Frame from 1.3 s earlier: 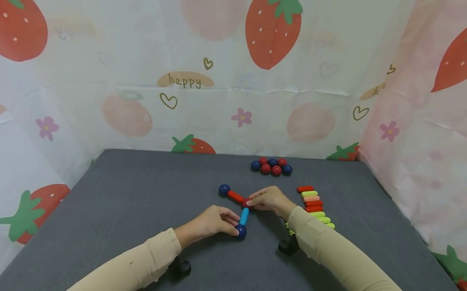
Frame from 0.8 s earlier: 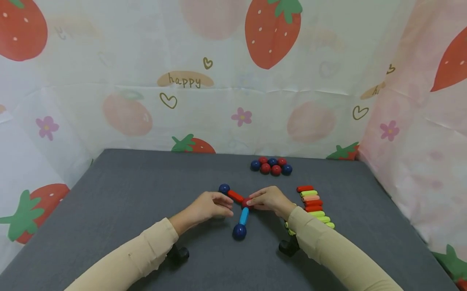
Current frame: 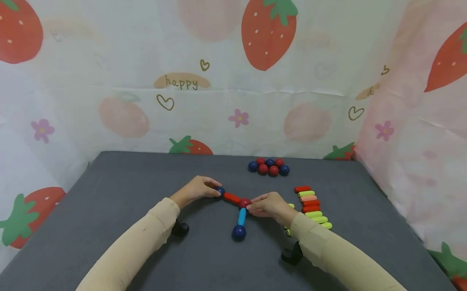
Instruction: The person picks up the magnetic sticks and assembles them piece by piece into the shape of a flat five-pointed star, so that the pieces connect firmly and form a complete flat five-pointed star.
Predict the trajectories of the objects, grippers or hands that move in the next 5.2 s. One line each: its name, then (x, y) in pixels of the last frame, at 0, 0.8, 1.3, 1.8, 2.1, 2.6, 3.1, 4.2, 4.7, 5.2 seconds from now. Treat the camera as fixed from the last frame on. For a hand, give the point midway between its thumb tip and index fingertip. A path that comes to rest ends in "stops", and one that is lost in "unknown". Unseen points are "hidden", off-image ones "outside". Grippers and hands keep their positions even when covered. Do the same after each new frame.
dark blue magnetic ball: (220, 192) (208, 203) (206, 208) (204, 206) (205, 207) stops
red magnetic stick: (232, 198) (223, 199) (220, 202) stops
red magnetic ball: (245, 204) (236, 197) (233, 196) stops
light blue magnetic stick: (242, 217) (242, 208) (241, 207) (240, 205) stops
dark blue magnetic ball: (239, 233) (251, 221) (250, 219) (249, 216) (252, 214) stops
yellow-green magnetic stick: (291, 205) (291, 205) (291, 205) (291, 205) (291, 205) (291, 205) (285, 207) (282, 204) (274, 199) (253, 208)
left hand: (219, 188) (208, 195) (206, 200) (204, 199) (204, 200) stops
right hand: (245, 201) (244, 200) (244, 207) (246, 209) (253, 195) (274, 190) (276, 199) (275, 199) (268, 195) (249, 203)

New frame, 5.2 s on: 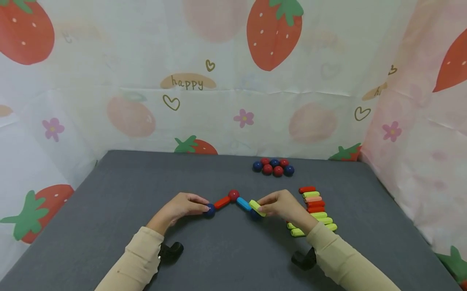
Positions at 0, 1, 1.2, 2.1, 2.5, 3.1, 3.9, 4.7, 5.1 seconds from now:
yellow-green magnetic stick: (257, 208) (223, 222) stops
right hand: (253, 203) (221, 218) (219, 218) (221, 209) (251, 175) (276, 163) (285, 162) (284, 166) (284, 166)

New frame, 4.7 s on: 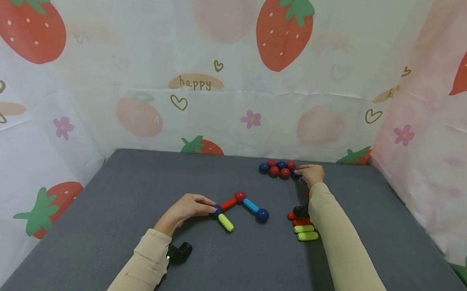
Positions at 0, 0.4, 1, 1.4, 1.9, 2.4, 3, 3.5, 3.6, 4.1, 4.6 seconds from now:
dark blue magnetic ball: (296, 173) (296, 173) (287, 179) (278, 190) (260, 211) (245, 225) (239, 231) (237, 232) (236, 232) (232, 236) (232, 236)
right hand: (291, 168) (290, 168) (283, 174) (273, 184) (256, 202) (241, 217) (235, 222) (234, 224) (233, 224) (229, 228) (229, 227)

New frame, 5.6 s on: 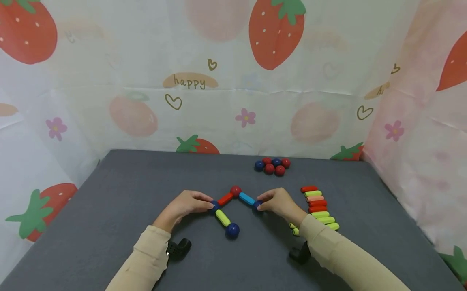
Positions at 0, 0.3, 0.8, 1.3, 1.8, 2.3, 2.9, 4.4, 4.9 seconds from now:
red magnetic stick: (293, 212) (293, 212) (293, 212) (293, 212) (293, 212) (289, 207) (285, 205) (262, 222) (260, 220)
right hand: (253, 201) (253, 200) (268, 193) (280, 201) (283, 204) (281, 202) (277, 202) (258, 216) (256, 213)

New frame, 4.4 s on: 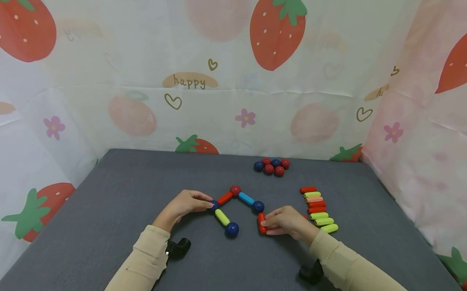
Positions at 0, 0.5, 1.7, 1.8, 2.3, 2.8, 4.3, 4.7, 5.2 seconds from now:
red magnetic stick: (262, 223) (259, 221) (255, 219) stops
right hand: (257, 216) (256, 214) (253, 212) (252, 212) (254, 213) (255, 210) (256, 198) (268, 193) (286, 206)

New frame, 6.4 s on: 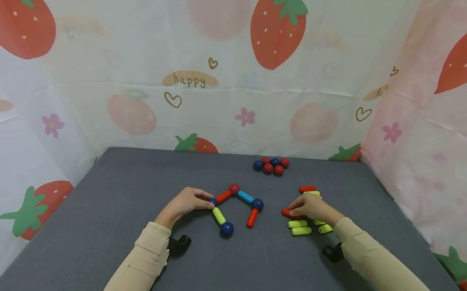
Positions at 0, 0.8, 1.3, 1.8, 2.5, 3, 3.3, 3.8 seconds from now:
red magnetic stick: (291, 213) (254, 236) (245, 241) (241, 242) stops
right hand: (281, 207) (248, 228) (238, 234) (235, 234) (233, 233) (242, 212) (268, 175) (278, 165)

